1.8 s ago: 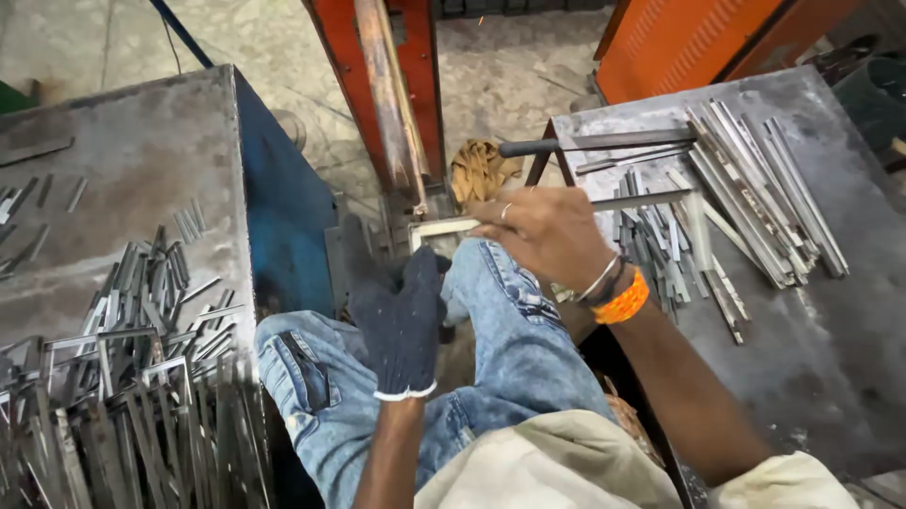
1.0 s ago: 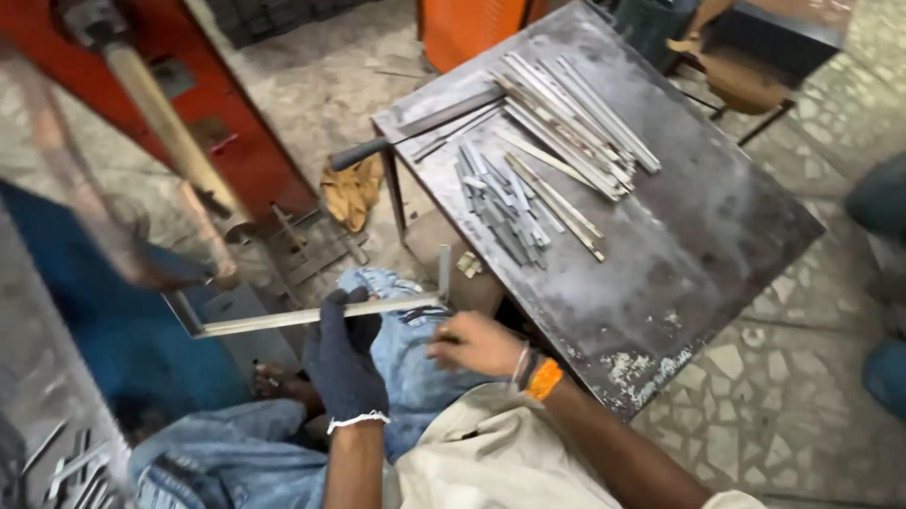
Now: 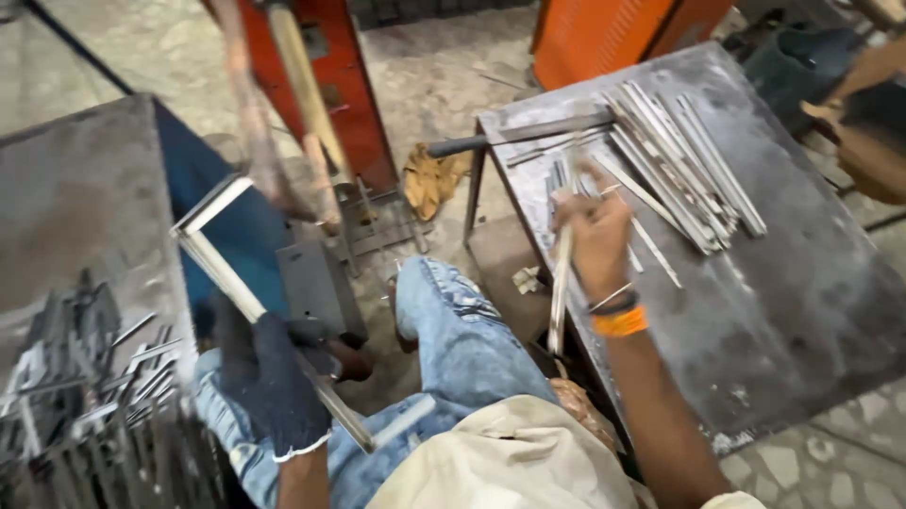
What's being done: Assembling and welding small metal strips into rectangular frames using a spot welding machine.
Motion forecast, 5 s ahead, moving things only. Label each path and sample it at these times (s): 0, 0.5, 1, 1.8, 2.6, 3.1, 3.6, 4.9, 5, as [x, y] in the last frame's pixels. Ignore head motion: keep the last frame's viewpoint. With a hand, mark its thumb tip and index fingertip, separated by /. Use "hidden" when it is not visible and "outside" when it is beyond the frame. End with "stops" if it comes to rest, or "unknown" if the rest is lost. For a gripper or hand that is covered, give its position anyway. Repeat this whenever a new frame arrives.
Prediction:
rectangular metal strip frame: [269, 328] [342, 372] [347, 371] [370, 343] [465, 213] [469, 212] [464, 208] [237, 374] [234, 365]
long metal strip: [563, 254] [366, 358] [362, 373] [384, 344] hidden hidden hidden hidden hidden
left hand: [268, 322]/[230, 284] [297, 363]/[266, 323] [305, 356]/[282, 317] [336, 350]/[318, 316] [340, 243]/[323, 219] [342, 237]/[323, 214] [340, 240]/[324, 214] [181, 314]/[255, 344] [172, 306]/[248, 342]
right hand: [561, 201]/[570, 173] [362, 312]/[356, 260] [360, 314]/[351, 258] [379, 289]/[368, 238] [396, 210]/[377, 193] [400, 208]/[377, 191] [402, 209]/[383, 190] [371, 277]/[373, 236] [366, 271]/[366, 238]

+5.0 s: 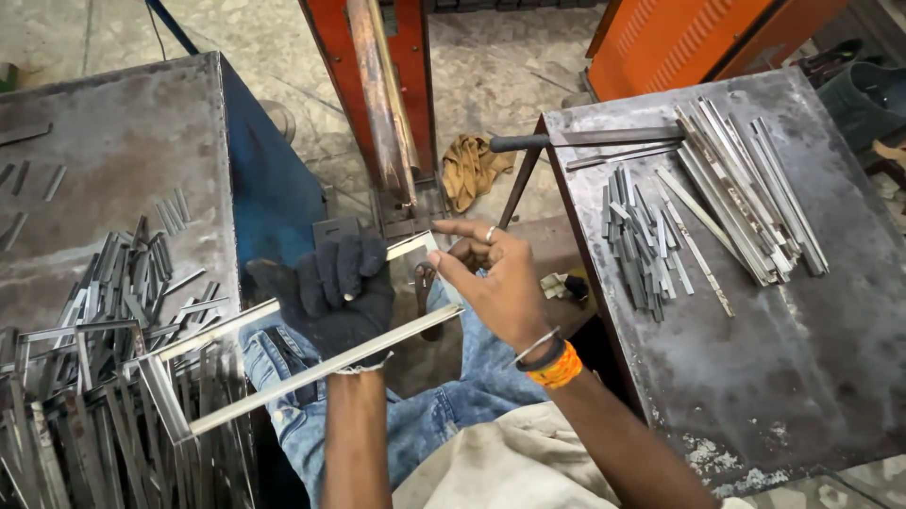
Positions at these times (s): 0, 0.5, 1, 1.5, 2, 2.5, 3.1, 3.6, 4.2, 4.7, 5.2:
rectangular metal strip frame: [300, 335] [284, 295] [284, 298] [236, 340] [13, 408] hidden hidden hidden hidden hidden hidden
long metal strip forming a frame: [697, 252] [697, 252] [697, 252] [697, 252] [697, 252] [697, 252] [697, 252] [687, 238] [735, 254] [640, 235] [540, 293]
left hand: [249, 268]/[315, 314] [249, 221]/[300, 270] [242, 219]/[298, 271] [218, 249]/[274, 297] outside/[2, 450] [161, 358]/[162, 348] [518, 263]/[514, 251] [577, 275]/[573, 265] [606, 284]/[602, 277] [582, 243]/[590, 242] [541, 271]/[530, 273]
right hand: [434, 259]/[437, 227] [425, 223]/[422, 200] [419, 221]/[419, 198] [403, 251]/[425, 217] [356, 340]/[362, 329] [386, 320]/[391, 310] [641, 230]/[647, 230] [679, 250]/[684, 256] [709, 243]/[717, 243] [654, 239]/[655, 246] [657, 243]/[664, 246]

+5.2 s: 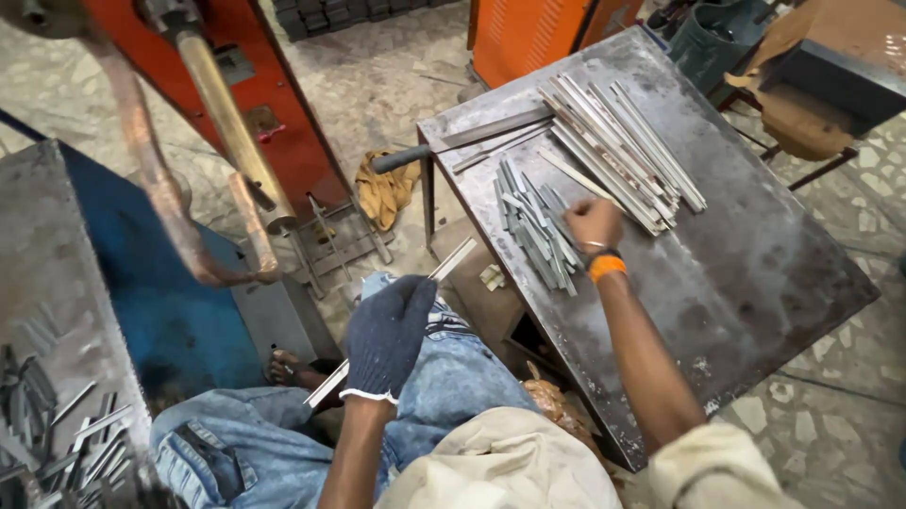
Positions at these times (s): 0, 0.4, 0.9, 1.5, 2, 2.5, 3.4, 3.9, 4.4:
long metal strip forming a frame: [392, 322] [245, 369] [85, 419] [33, 381] [5, 381] [234, 350] [567, 244] [488, 263] [315, 274]
short metal strip: [569, 215] [412, 282] [319, 299] [283, 276] [295, 262] hidden hidden hidden hidden
short metal strip: hidden hidden hidden hidden hidden hidden hidden [477, 242] [244, 304]
left hand: [430, 285]/[426, 287] [320, 327]/[325, 297] [235, 352]/[235, 326] [203, 315]/[199, 291] [203, 308]/[206, 284] [282, 349]/[287, 340] [409, 324]/[401, 297] [414, 287]/[408, 267] [259, 314]/[230, 290]
right hand: [565, 216]/[572, 217] [415, 301]/[421, 275] [315, 312]/[306, 270] [275, 284]/[268, 248] [294, 279]/[292, 215] [390, 290]/[389, 236] [529, 221]/[550, 222] [471, 254]/[476, 253] [361, 250]/[365, 247]

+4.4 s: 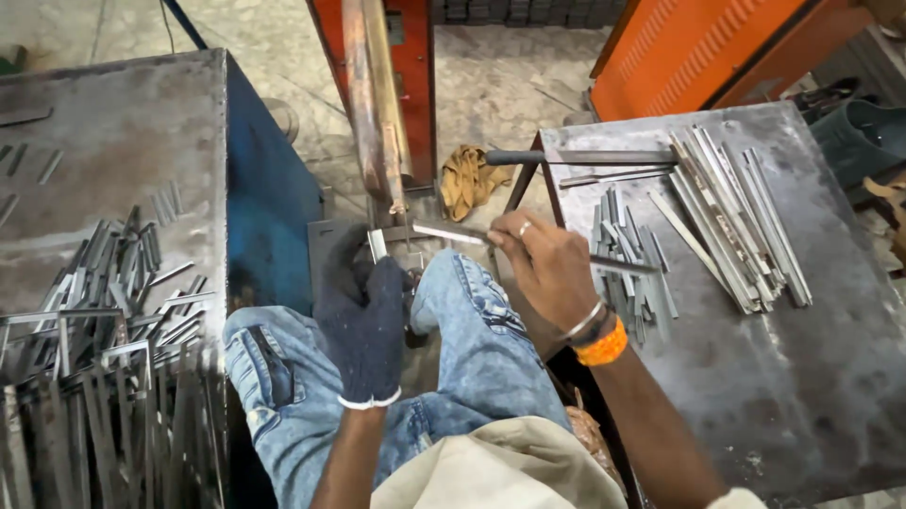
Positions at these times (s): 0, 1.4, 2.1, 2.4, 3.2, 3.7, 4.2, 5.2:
long metal strip forming a frame: [535, 247] [537, 212] [534, 220] [538, 220] [402, 304] [400, 303] [375, 309] [396, 354]
short metal strip: [378, 249] [400, 228] hidden hidden hidden hidden hidden hidden
long rust-spotted metal strip: hidden hidden hidden hidden [691, 244] [674, 247] [728, 198] [437, 324]
left hand: [390, 263]/[369, 232] [400, 232]/[393, 213] [407, 246]/[374, 205] [472, 321]/[495, 333] [400, 293]/[402, 274] [400, 290]/[397, 272] [374, 297]/[372, 277] [359, 344]/[341, 299]
right hand: [496, 235]/[498, 232] [471, 218]/[472, 198] [471, 220]/[476, 203] [515, 224]/[503, 234] [672, 241]/[686, 226] [670, 242]/[674, 238] [743, 184]/[737, 185] [424, 308]/[425, 265]

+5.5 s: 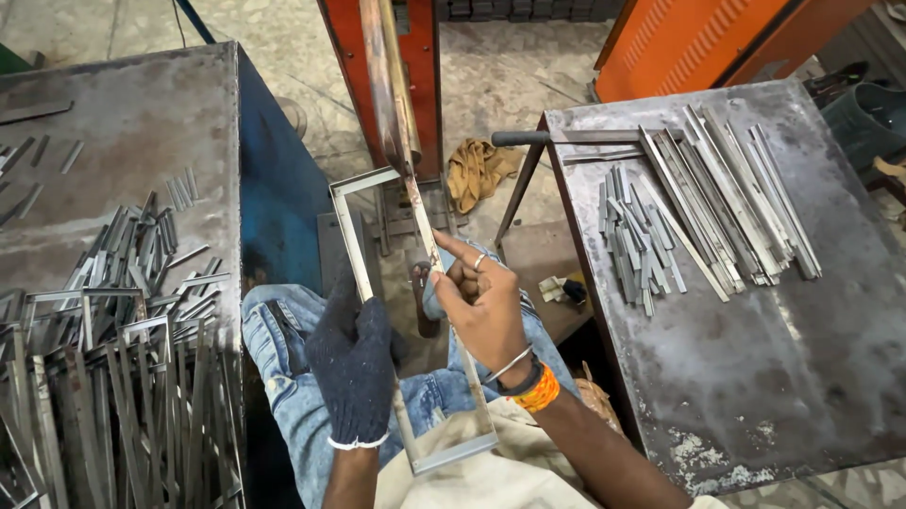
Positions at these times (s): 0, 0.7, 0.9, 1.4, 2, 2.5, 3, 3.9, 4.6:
long metal strip forming a frame: [411, 321] [455, 284] [535, 197] [548, 183] [549, 187] [551, 196] [417, 307] [306, 287] [296, 251]
long rust-spotted metal strip: [446, 293] [480, 251] hidden hidden hidden hidden hidden hidden hidden
left hand: [375, 307]/[355, 265] [435, 301]/[408, 283] [535, 298]/[476, 246] [426, 193]/[409, 167] [424, 194]/[405, 170] [434, 198]/[342, 166] [438, 260]/[428, 251] [298, 210]/[341, 255] [298, 165]/[333, 214]
right hand: [436, 279]/[436, 237] [467, 243]/[459, 202] [484, 184]/[479, 157] [491, 167]/[475, 150] [491, 171]/[474, 153] [492, 175]/[475, 159] [386, 267]/[360, 244] [445, 236]/[443, 201] [431, 204]/[430, 174]

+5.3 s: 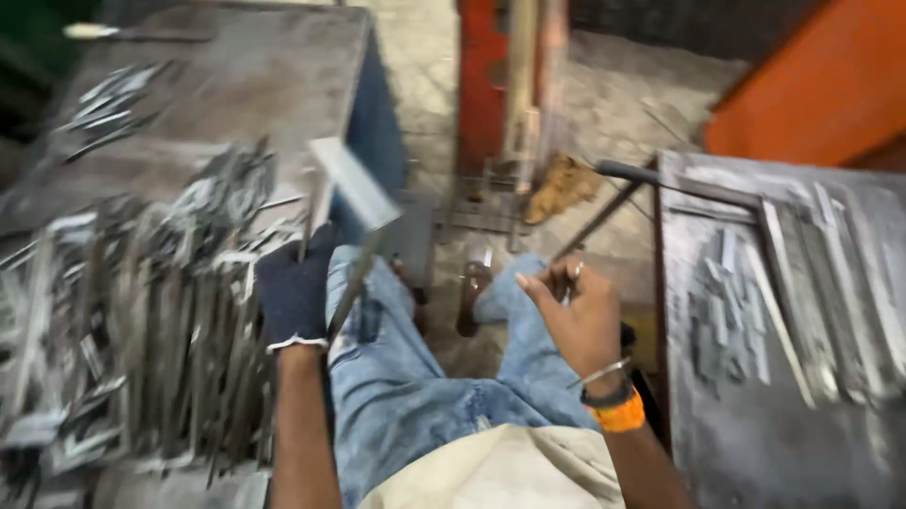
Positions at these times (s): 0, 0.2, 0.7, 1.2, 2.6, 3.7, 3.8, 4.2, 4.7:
long metal strip forming a frame: [333, 254] [201, 263] hidden hidden hidden hidden hidden hidden hidden
long metal strip: [781, 328] [781, 328] [781, 328] [781, 328] [790, 312] [629, 313] [629, 321] [618, 313] [607, 310]
short metal strip: hidden hidden hidden hidden hidden hidden hidden [735, 308] [743, 292]
left hand: [312, 226]/[306, 258] [208, 288]/[176, 309] [172, 317]/[170, 314] [578, 318]/[575, 295] [654, 360]/[651, 336] [576, 307]/[578, 295] [575, 311]/[579, 298] [567, 308]/[571, 298] [557, 301]/[557, 291]
right hand: [522, 277]/[543, 284] [479, 310]/[495, 315] [471, 317]/[481, 318] [649, 302]/[655, 300] [755, 354]/[769, 355] [698, 283]/[707, 288] [701, 282]/[707, 285] [731, 297]/[735, 299] [740, 295]/[747, 294]

